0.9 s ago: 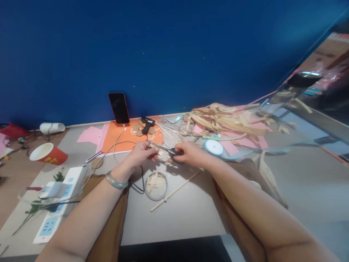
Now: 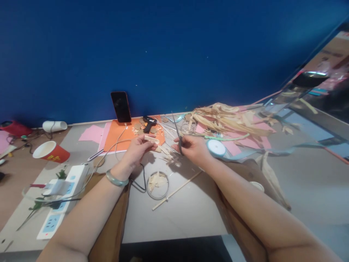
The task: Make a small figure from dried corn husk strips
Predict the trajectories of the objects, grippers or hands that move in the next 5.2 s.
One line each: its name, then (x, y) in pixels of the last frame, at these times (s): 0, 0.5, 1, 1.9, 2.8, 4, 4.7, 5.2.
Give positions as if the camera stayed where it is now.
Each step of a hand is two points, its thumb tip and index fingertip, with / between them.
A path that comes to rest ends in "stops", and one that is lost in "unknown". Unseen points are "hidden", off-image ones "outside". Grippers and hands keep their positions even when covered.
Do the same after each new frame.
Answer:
black-handled scissors: (179, 137) (175, 139) (171, 146) (170, 149) (171, 148) (171, 151) stops
small corn husk strip: (152, 140) (149, 136) (151, 137) (153, 140) (155, 142) (159, 148) (160, 150) (161, 151)
left hand: (156, 141)/(155, 137) (153, 138)/(149, 137) (154, 139)/(152, 139) (157, 143)/(155, 143) (156, 143)/(153, 144) (162, 149)/(160, 149) stops
right hand: (173, 147)/(181, 149) (175, 149)/(182, 149) (172, 158)/(181, 152) (173, 160)/(184, 154) (176, 157)/(185, 153) (175, 161)/(184, 155) stops

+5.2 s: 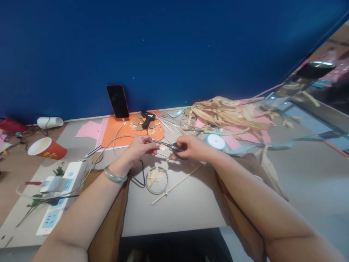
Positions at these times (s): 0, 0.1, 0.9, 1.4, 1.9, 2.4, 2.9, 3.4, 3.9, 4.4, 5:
black-handled scissors: (171, 146) (171, 146) (169, 139) (169, 137) (169, 137) (168, 138) (169, 140) (168, 144) stops
small corn husk strip: (160, 146) (160, 146) (164, 146) (165, 146) (164, 145) (163, 144) (146, 130) (147, 132) (148, 132) (150, 133) (155, 140)
left hand: (162, 145)/(158, 146) (162, 145)/(158, 146) (165, 146)/(162, 146) (166, 145)/(161, 148) (165, 142)/(157, 142) (167, 145)/(161, 145) (149, 131)/(143, 133) (153, 135)/(148, 135) (152, 135)/(147, 135) (152, 135)/(151, 137) (155, 139)/(154, 140)
right hand: (174, 156)/(185, 150) (174, 156)/(185, 150) (169, 148)/(177, 149) (167, 146)/(175, 149) (167, 145)/(174, 149) (167, 146)/(175, 148) (169, 153)/(178, 147) (168, 156)/(178, 151) (169, 155)/(180, 151) stops

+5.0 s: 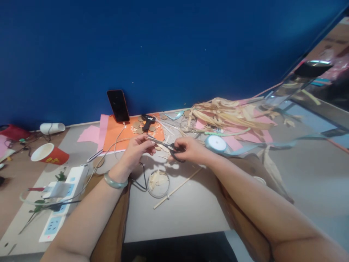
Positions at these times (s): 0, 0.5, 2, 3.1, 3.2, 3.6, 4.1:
black-handled scissors: (167, 146) (167, 147) (178, 128) (172, 135) (173, 134) (183, 128) (173, 139)
narrow corn husk piece: hidden hidden hidden (165, 144) (165, 144) (175, 133) (167, 144)
left hand: (155, 142)/(154, 143) (158, 145)/(157, 145) (151, 148)/(152, 150) (159, 147)/(161, 147) (156, 144)/(159, 142) (148, 144)/(151, 146) (147, 137)/(147, 136)
right hand: (170, 158)/(182, 152) (170, 158)/(181, 152) (173, 137)/(185, 141) (169, 146)/(172, 150) (169, 146)/(173, 147) (177, 136)/(179, 139) (170, 151)/(176, 151)

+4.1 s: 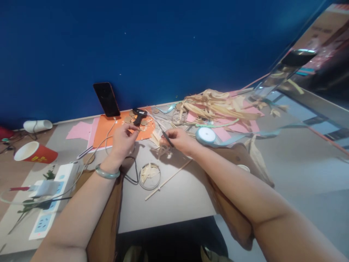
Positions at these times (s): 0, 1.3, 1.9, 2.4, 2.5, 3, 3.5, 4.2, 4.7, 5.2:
black-handled scissors: (162, 131) (159, 132) (162, 127) (158, 132) (159, 132) (161, 129) (164, 126) (158, 137) stops
narrow corn husk piece: (156, 137) (156, 139) (154, 138) (156, 141) (156, 142) (155, 138) (143, 129) stops
left hand: (137, 131)/(138, 130) (156, 138)/(151, 140) (152, 135)/(150, 138) (157, 139)/(156, 143) (157, 138)/(156, 143) (158, 139)/(154, 141) (146, 129)/(142, 132) (141, 128)/(139, 130) stops
right hand: (160, 143)/(166, 144) (155, 143)/(164, 143) (159, 137)/(164, 140) (157, 141)/(164, 143) (157, 141)/(164, 143) (155, 140)/(163, 143) (159, 137)/(165, 139) (158, 151)/(168, 146) (157, 149)/(169, 146) (159, 147)/(170, 145)

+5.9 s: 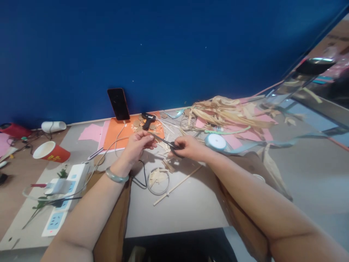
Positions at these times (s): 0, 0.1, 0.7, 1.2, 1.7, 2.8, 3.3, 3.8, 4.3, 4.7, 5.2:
black-handled scissors: (167, 143) (167, 143) (171, 136) (175, 128) (170, 140) (172, 133) (174, 133) (172, 133) (170, 136) (172, 133) (174, 135)
wide corn husk piece: (168, 166) (168, 166) (168, 166) (168, 166) (170, 152) (167, 142) (168, 141) (165, 143) (165, 145) (165, 141) (150, 132)
left hand: (155, 136)/(152, 138) (156, 137)/(153, 139) (163, 150)/(160, 153) (168, 161)/(171, 157) (169, 153)/(165, 152) (168, 148)/(165, 144) (168, 154)/(169, 144) (169, 150)/(169, 145) (169, 147)/(166, 149) (168, 148)/(166, 145) (153, 133)/(151, 135)
right hand: (169, 153)/(181, 151) (169, 153)/(181, 152) (172, 145)/(182, 146) (175, 137)/(183, 141) (169, 149)/(177, 151) (168, 143)/(174, 145) (169, 143)/(175, 144) (167, 145)/(174, 146) (167, 146)/(174, 147) (168, 145)/(174, 145) (173, 147)/(180, 144)

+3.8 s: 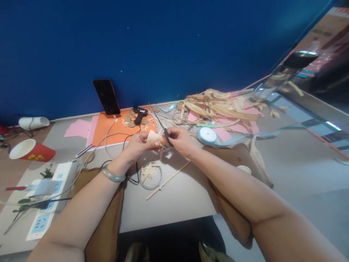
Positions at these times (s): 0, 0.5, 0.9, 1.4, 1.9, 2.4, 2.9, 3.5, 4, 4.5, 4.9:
black-handled scissors: (163, 127) (162, 130) (164, 127) (165, 129) (161, 138) stops
wide corn husk piece: (154, 138) (154, 139) (154, 135) (139, 126) (141, 129) (142, 129) (143, 129) (141, 128) (143, 130) (146, 134) (148, 138)
left hand: (161, 144)/(160, 140) (161, 142)/(157, 144) (159, 142)/(158, 140) (143, 127)/(142, 129) (146, 131)/(144, 133) (146, 133)/(145, 134) (146, 133)/(145, 135) (146, 131)/(144, 134) (148, 133)/(146, 136) (152, 136)/(148, 141) (156, 138)/(151, 144)
right hand: (159, 139)/(166, 140) (158, 141)/(166, 141) (159, 139)/(165, 139) (165, 141)/(171, 138) (163, 152)/(173, 144) (164, 152)/(176, 144) (164, 151)/(175, 145) (164, 150)/(174, 145) stops

